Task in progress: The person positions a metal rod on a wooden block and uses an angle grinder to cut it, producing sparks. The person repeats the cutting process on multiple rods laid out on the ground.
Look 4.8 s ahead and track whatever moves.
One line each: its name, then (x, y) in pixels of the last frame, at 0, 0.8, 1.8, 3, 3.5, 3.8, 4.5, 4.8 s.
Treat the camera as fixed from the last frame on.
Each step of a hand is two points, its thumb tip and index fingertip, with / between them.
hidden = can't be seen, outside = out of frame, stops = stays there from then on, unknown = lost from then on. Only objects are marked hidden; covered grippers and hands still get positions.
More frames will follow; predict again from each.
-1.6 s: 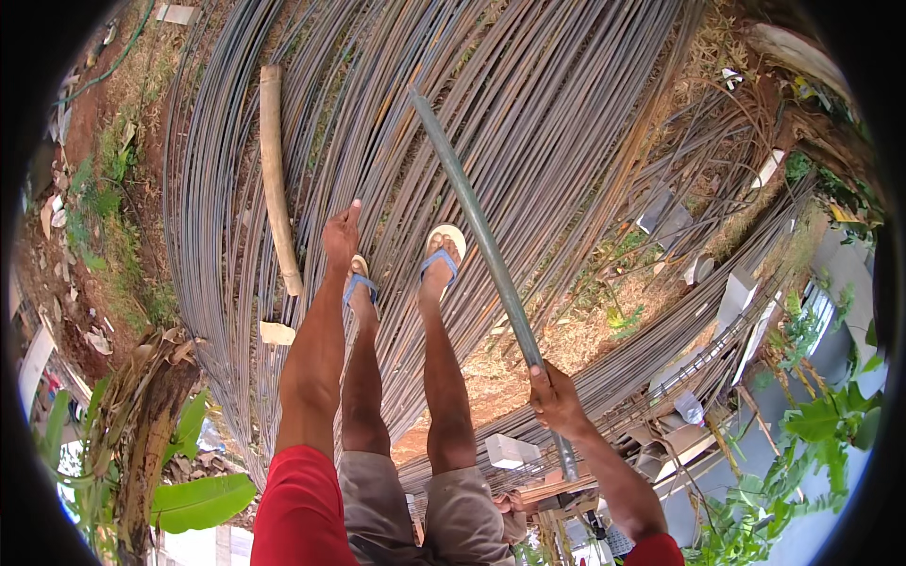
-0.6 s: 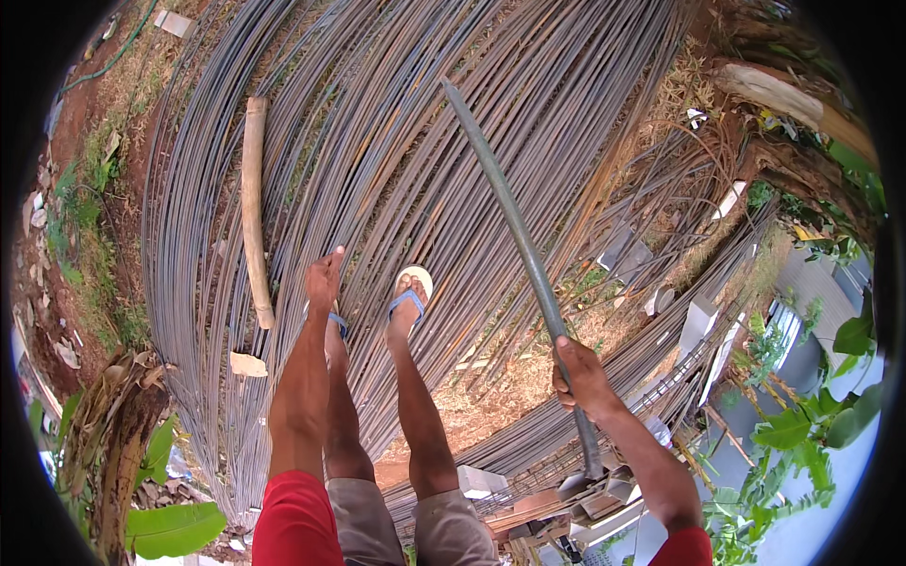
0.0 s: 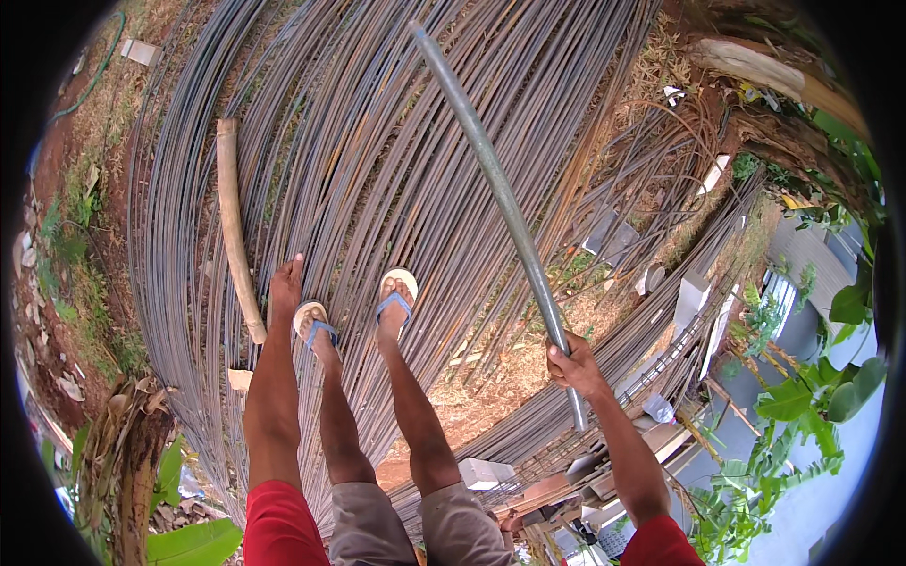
gray-green metal pipe: (512, 218) (474, 213) stops
long steel rebar rod: hidden hidden hidden (182, 273) (154, 283) (127, 226) (222, 181) (163, 223)
left hand: (301, 254)/(291, 277) (318, 290)/(313, 311) (293, 443)/(301, 435) (169, 451)/(141, 431) (99, 304)/(98, 276) (123, 257)/(141, 261) (137, 320)/(136, 330) (153, 308)/(176, 296)
right hand: (545, 347)/(549, 352) (477, 258)/(492, 251) outside (180, 304)/(176, 322) (139, 318)/(141, 328) (126, 293)/(127, 277) outside outside

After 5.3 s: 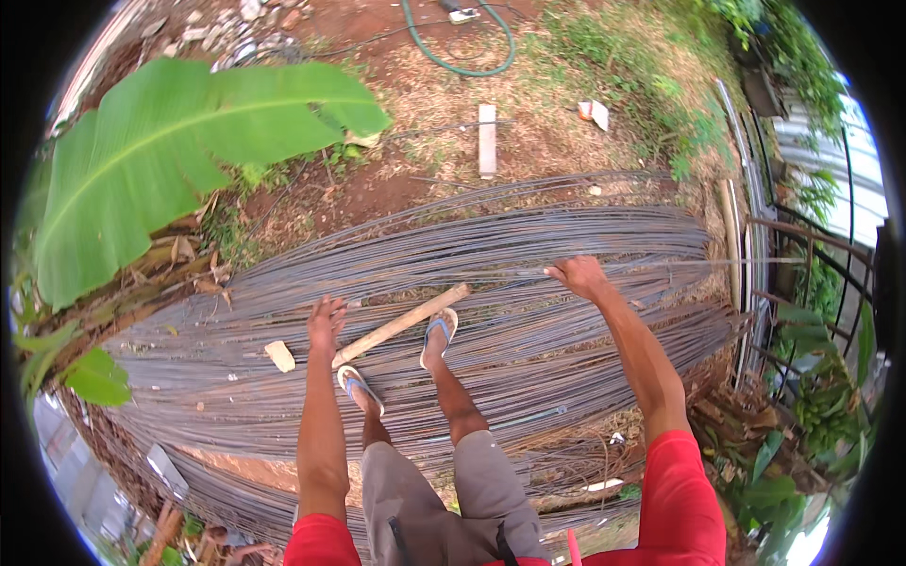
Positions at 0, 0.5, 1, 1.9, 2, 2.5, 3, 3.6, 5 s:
long steel rebar rod: (446, 284) (443, 247) (466, 218) (425, 203) (423, 194) (375, 221) (360, 247) (364, 251) (325, 478)
left hand: (326, 300)/(328, 294) (342, 269)/(343, 266) (418, 232)/(410, 228) (427, 204)/(417, 206) (424, 197)/(410, 199) (300, 248)/(306, 241) (277, 283)/(287, 274) (260, 303)/(268, 295) (250, 444)/(263, 443)
right hand: (546, 271)/(560, 272) (524, 232)/(531, 228) (511, 199)/(519, 204) (533, 159)/(541, 161) (528, 147)/(538, 150) (536, 111)/(546, 119) (553, 119)/(560, 128) (622, 153)/(618, 150) (553, 462)/(568, 435)

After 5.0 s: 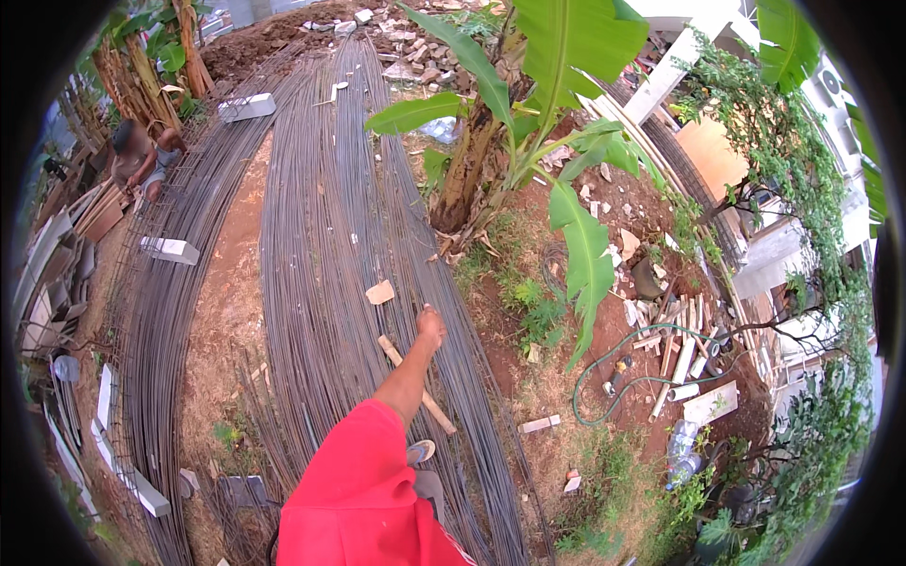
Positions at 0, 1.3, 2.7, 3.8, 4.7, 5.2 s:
long steel rebar rod: (442, 361) (433, 384) (444, 350) (506, 371) (505, 366) (513, 374)
left hand: (426, 301)/(434, 314) (425, 317)/(434, 335) (473, 421)/(474, 409) (506, 373)/(502, 366) (508, 377)/(507, 371) (513, 379)/(517, 377)
right hand: (523, 465)/(524, 470) (508, 523)/(503, 531) (415, 292)/(416, 295) (524, 470)/(524, 471) (530, 428)/(541, 420) (534, 448)/(534, 441)

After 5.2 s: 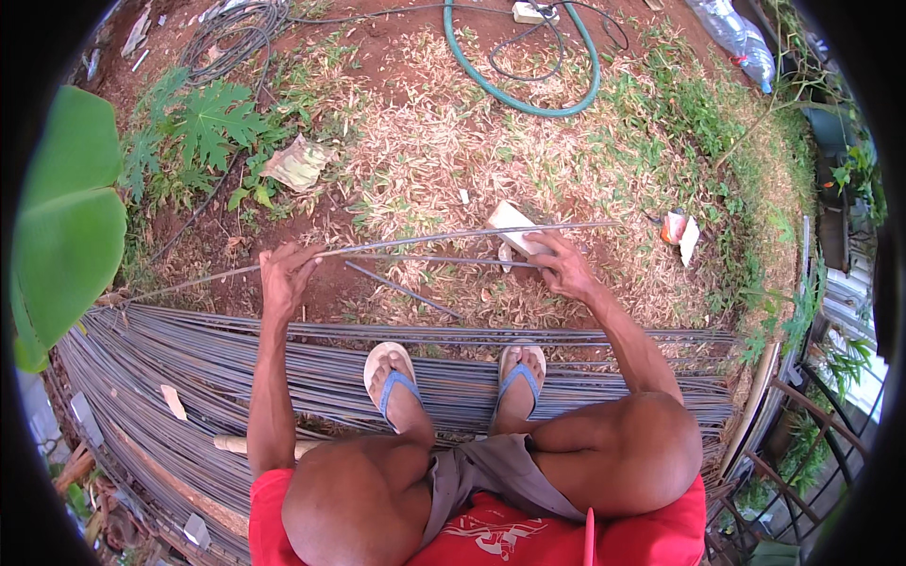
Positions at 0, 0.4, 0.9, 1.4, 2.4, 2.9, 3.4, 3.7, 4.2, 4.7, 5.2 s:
long steel rebar rod: (304, 258) (361, 252) (449, 234) (441, 239) (410, 243) (404, 241) (388, 251) (378, 250) (385, 255) stops
short steel rebar piece: (442, 259) (458, 254) (439, 217) (571, 278) (566, 241) (562, 240) (559, 240) (571, 242) stops
wooden block: (521, 233) (555, 250) (512, 250) stops
left hand: (320, 260)/(321, 245) (386, 258)/(391, 243) (479, 234)/(497, 221) (436, 239)/(455, 226) (406, 244)/(404, 235) (423, 242)/(421, 234) (431, 246)/(428, 239) (425, 247)/(421, 236) (396, 223)/(392, 212) (417, 141)/(411, 116) (437, 144)/(422, 117)
right hand: (548, 265)/(532, 258) (538, 258)/(526, 249) (525, 273)/(517, 259) (620, 285)/(622, 273) (626, 234)/(636, 231) (631, 230)/(635, 225) (636, 230)/(631, 225) (574, 255)/(580, 248) (551, 266)/(565, 249) (549, 175)/(556, 156) (523, 16)/outside

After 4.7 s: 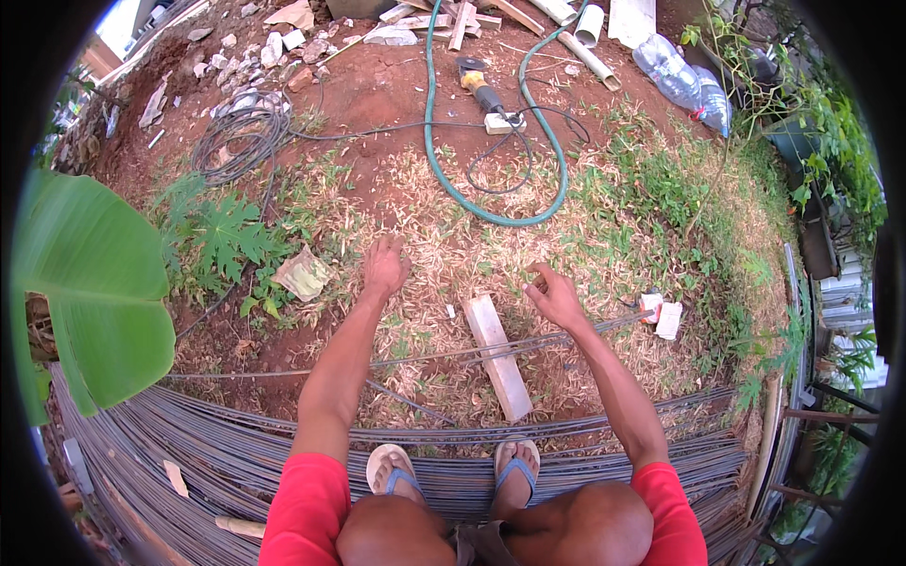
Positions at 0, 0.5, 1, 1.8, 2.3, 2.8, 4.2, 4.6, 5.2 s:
yellow and black angle grinder: (478, 88) (478, 88) (504, 87) (480, 94) (518, 92) (797, 312) (754, 368) (695, 332) (680, 303)
white power strip: (504, 123) (504, 123) (504, 123) (504, 123) (504, 123) (504, 123) hidden (274, 374) (282, 338)
bamboo pole: (246, 528) (246, 528) (246, 528) (246, 528) (246, 528) (246, 528) (246, 528) (246, 528) (306, 539)
left hand: (408, 262)/(401, 238) (426, 263)/(412, 238) (438, 260)/(424, 236) (431, 267)/(418, 243) (427, 266)/(413, 243) (420, 249)/(403, 229) unknown
right hand: (526, 286)/(531, 267) (495, 131)/(511, 110) (513, 119)/(539, 123) (477, 117)/(506, 116) (551, 129)/(537, 132) (773, 381)/(770, 330) (737, 381)/(728, 332) (663, 365)/(657, 298) (653, 333)/(645, 278)

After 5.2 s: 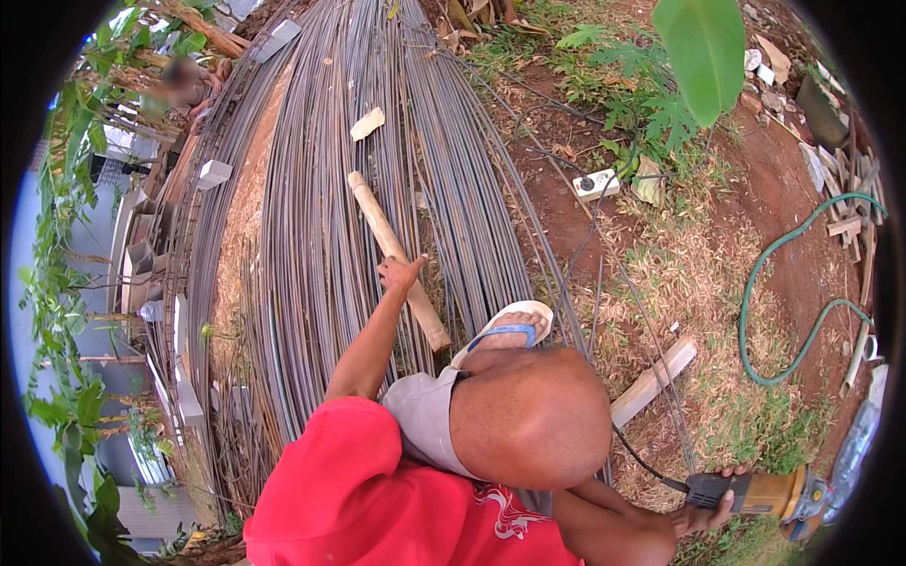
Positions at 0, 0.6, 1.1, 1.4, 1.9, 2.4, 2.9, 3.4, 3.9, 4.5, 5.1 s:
long steel rebar rod: (587, 212) (587, 212) (587, 212) (587, 212) (608, 232) (640, 259) (633, 270) (634, 271) (648, 302) (628, 285) (633, 286)
yellow and black angle grinder: (757, 494) (749, 483) (733, 504) (731, 500) (740, 464) (757, 440) (705, 494) (693, 447) (666, 360) (657, 423) (658, 425)
bamboo pole: (398, 263) (417, 197) (510, 110) (520, 60) (599, 71) stops
left hand: (426, 256)/(392, 250) (436, 214)/(423, 205) (522, 113)/(513, 110) (542, 59)/(526, 33) (602, 222)/(616, 209) (633, 292)/(641, 285) (646, 299)/(652, 300) (641, 297)/(647, 302) (592, 369)/(619, 356) (621, 287)/(622, 282) (625, 288)/(623, 284)
right hand: (727, 489)/(755, 466) (714, 482)/(740, 460) (699, 500)/(728, 482) (694, 495)/(718, 483) (701, 468)/(726, 446) (745, 451)/(750, 419) (696, 489)/(707, 497) (687, 425)/(697, 432) (656, 342)/(680, 358) (652, 400)/(667, 413) (653, 409)/(663, 420)

